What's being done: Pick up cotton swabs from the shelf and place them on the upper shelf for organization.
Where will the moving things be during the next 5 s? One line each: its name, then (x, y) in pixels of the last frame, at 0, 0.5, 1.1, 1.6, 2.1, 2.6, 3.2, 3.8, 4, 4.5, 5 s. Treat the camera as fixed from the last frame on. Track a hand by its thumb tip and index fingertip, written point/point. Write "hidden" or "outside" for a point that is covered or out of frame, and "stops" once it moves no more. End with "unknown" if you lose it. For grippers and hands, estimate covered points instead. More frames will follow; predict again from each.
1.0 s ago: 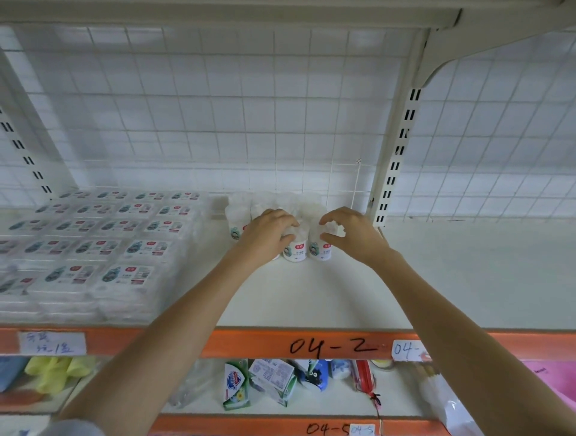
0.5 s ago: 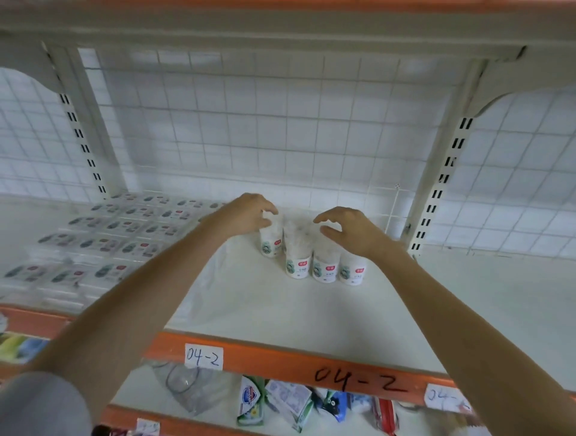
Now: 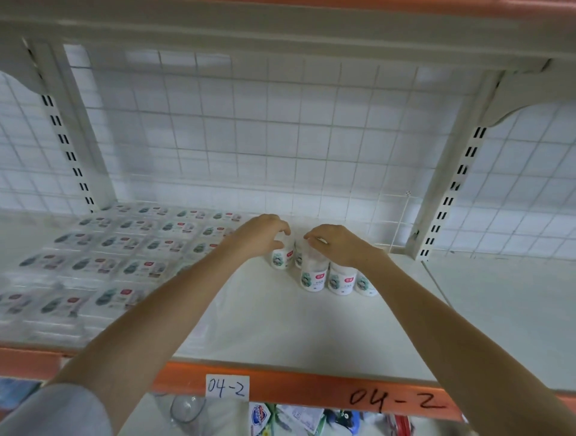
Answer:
left hand: (282, 242)/(289, 230) (247, 227)/(252, 215) (111, 324)/(125, 292) (115, 324)/(131, 296) (130, 330)/(128, 296) (123, 336)/(126, 294) (108, 332)/(106, 281) (97, 330)/(94, 293) (98, 311)/(108, 261) (132, 317)/(150, 271) (226, 266)/(234, 245)
right hand: (310, 238)/(304, 239) (299, 246)/(287, 242) (190, 340)/(191, 298) (185, 330)/(181, 301) (187, 337)/(189, 299) (179, 344)/(193, 294) (165, 337)/(194, 285) (178, 336)/(182, 301) (178, 300)/(194, 269) (178, 292)/(196, 286) (341, 272)/(329, 261)

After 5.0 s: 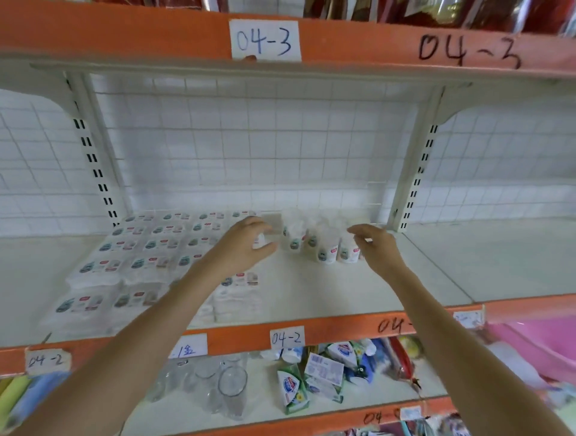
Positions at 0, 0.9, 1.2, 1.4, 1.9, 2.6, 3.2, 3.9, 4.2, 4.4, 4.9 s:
left hand: (276, 243)/(275, 228) (337, 239)/(334, 229) (353, 230)/(351, 218) (355, 236)/(353, 230) (302, 193)/(302, 194) (293, 211)/(287, 218) (331, 238)/(334, 227) (333, 236)/(336, 227) (333, 236)/(336, 227) (337, 238)/(335, 221) (263, 238)/(255, 226)
right hand: (358, 238)/(347, 232) (355, 242)/(349, 232) (381, 232)/(369, 224) (379, 236)/(369, 227) (373, 209)/(368, 203) (378, 209)/(356, 220) (352, 246)/(347, 232) (376, 245)/(366, 230) (374, 244)/(366, 231) (374, 246)/(366, 226) (323, 270)/(317, 252)

